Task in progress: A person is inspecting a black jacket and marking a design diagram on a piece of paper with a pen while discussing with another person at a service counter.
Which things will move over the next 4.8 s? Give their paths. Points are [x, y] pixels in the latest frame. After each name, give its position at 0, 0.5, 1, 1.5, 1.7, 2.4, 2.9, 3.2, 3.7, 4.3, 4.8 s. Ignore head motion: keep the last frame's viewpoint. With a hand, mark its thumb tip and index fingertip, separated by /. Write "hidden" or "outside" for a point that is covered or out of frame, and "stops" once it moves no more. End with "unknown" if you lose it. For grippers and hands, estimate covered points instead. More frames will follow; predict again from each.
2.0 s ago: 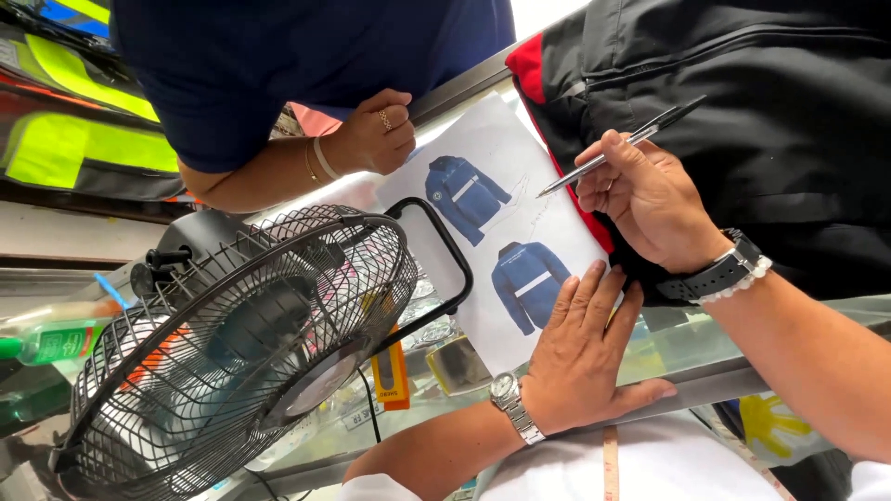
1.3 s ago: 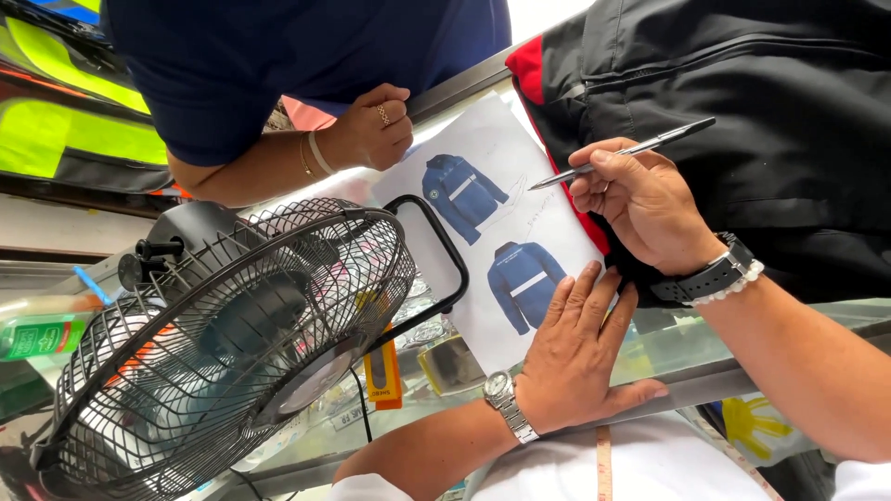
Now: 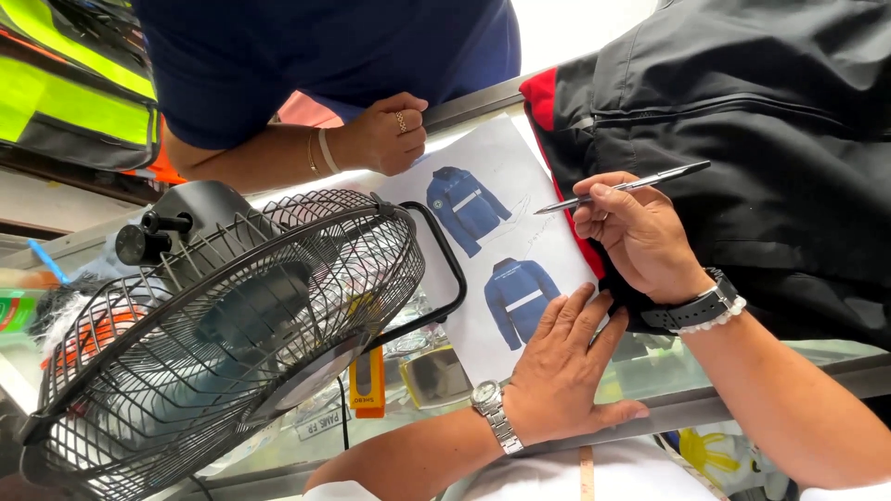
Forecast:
black and silver pen: [622, 188] [621, 189] [620, 187] [622, 190] [621, 187] [622, 188] [628, 188] [625, 192] [624, 192] [573, 164] [551, 165]
right hand: [597, 189]/[581, 191] [597, 189]/[579, 191] [595, 189]/[578, 192] [596, 189]/[580, 193] [605, 183]/[580, 194] [604, 184]/[579, 194] [607, 183]/[577, 180] [605, 185]/[572, 181] [606, 185]/[571, 187] [526, 166]/[521, 152] [508, 171]/[503, 169]

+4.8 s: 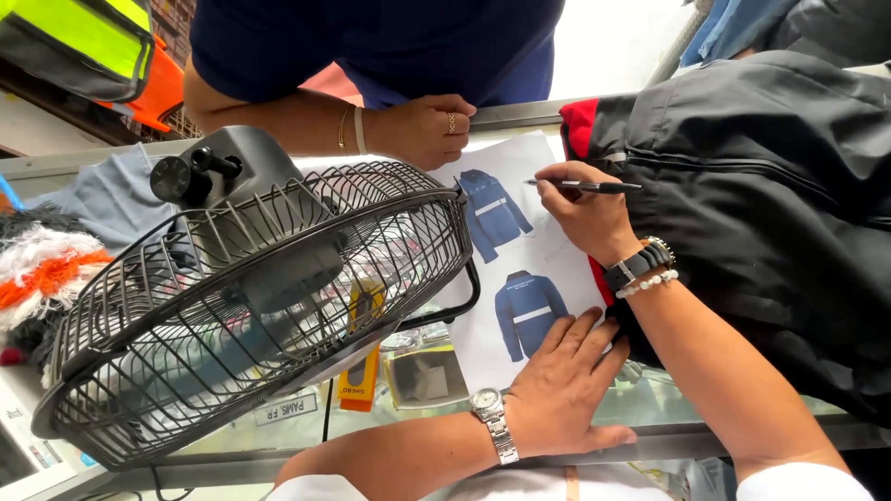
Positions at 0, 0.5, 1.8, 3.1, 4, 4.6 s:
black and silver pen: [585, 185] [584, 186] [583, 188] [605, 166] [603, 162] [590, 169]
left hand: [634, 439]/[625, 340] [632, 440]/[625, 342] [632, 442]/[624, 342] [636, 381]/[635, 341] [632, 379]/[633, 340] [648, 402]/[635, 342]
right hand: [542, 183]/[536, 180] [544, 182]/[538, 179] [542, 186]/[536, 185] [618, 136]/[575, 159] [570, 158]/[558, 157] [555, 174]/[550, 177]

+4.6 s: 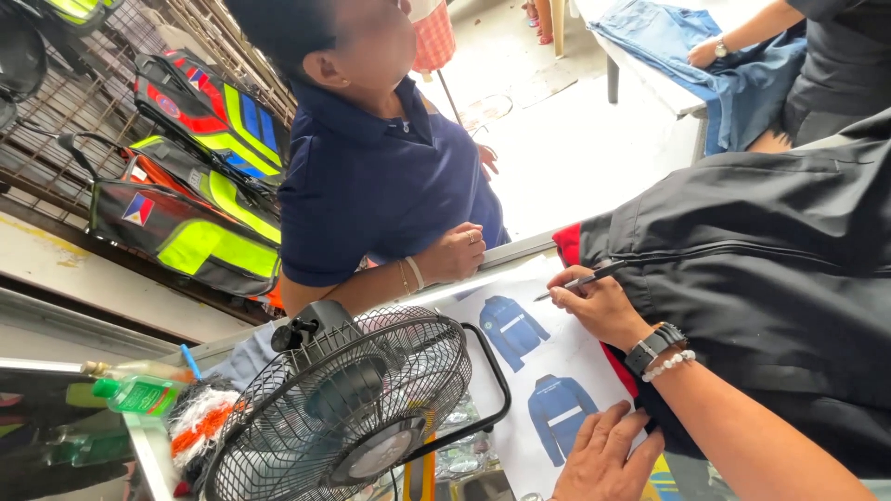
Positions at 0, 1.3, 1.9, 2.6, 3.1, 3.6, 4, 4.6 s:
left hand: [684, 496]/[662, 433] [686, 499]/[659, 434] outside/[664, 438] outside/[657, 433] outside/[660, 439] outside/[657, 438] outside/[654, 440] outside/[660, 440]

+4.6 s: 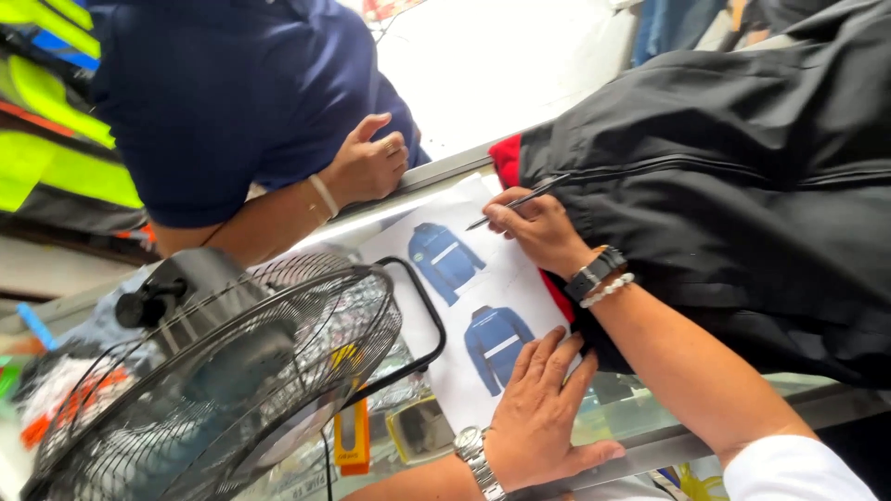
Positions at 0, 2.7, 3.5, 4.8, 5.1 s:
black and silver pen: [518, 202] hidden [506, 299] [524, 286] [560, 307]
left hand: [625, 449]/[595, 358] outside outside/[557, 459] [500, 494]/[471, 418] [505, 456]/[457, 395]
right hand: [490, 209]/[488, 220] [438, 333]/[423, 331] [490, 305]/[483, 295] [507, 289]/[493, 269] [534, 310]/[521, 284]

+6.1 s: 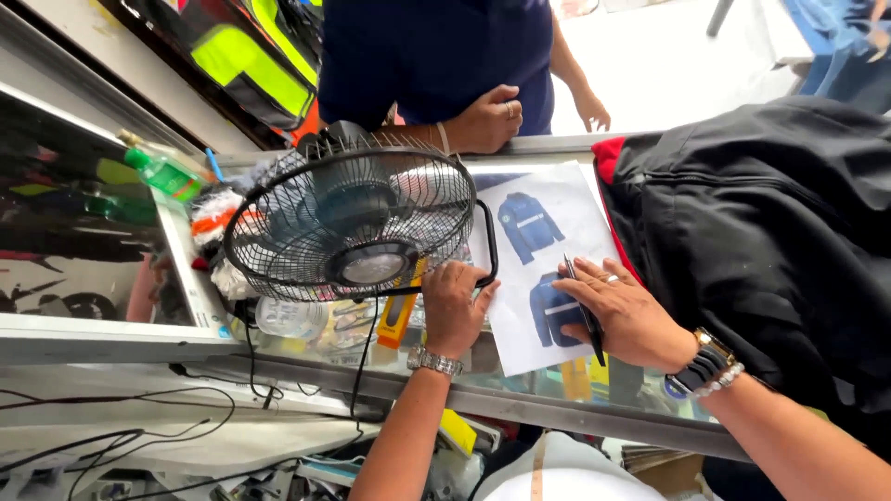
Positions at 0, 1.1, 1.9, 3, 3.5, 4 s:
black and silver pen: [583, 309] [580, 310] [634, 290] [590, 174] hidden hidden
left hand: [499, 284]/[485, 282] [497, 286]/[488, 274] [506, 293]/[497, 274] [600, 335]/[583, 261] [618, 394]/[597, 359] outside
right hand: [563, 334]/[557, 287] [557, 322]/[558, 280] [601, 274]/[588, 246] [571, 173]/[570, 177] unknown

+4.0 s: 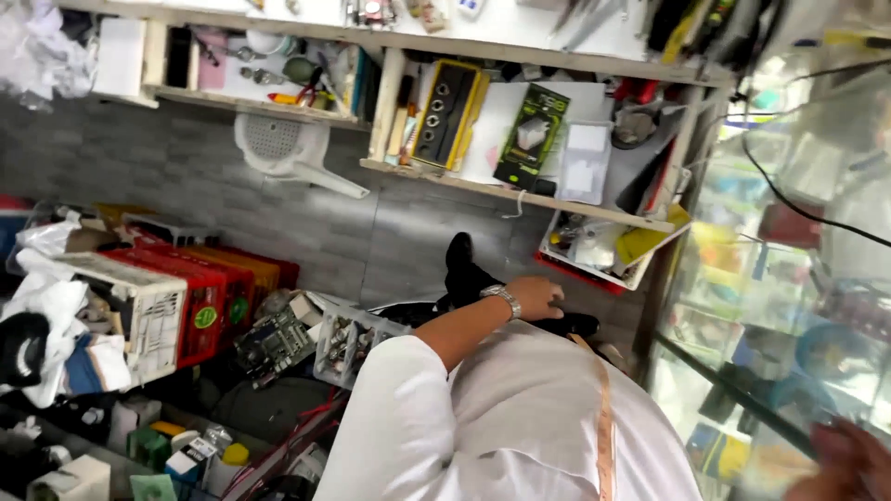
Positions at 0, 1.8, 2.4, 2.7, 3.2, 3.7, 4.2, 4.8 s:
black and silver pen: hidden [358, 183] [356, 178] [383, 204] [368, 199] [364, 206] [365, 183] [333, 168]
black smartphone: [178, 57] [169, 50] [219, 72] stops
small white card packet: hidden hidden hidden hidden [177, 64] [147, 45] [175, 70] [178, 72]
left hand: [563, 315]/[562, 299] [212, 84]/[177, 65] [182, 81]/[177, 75] [198, 79]/[190, 62] [173, 57]/[167, 57] [137, 50]/[128, 45] [162, 68]/[153, 51] [286, 105]/[292, 97]

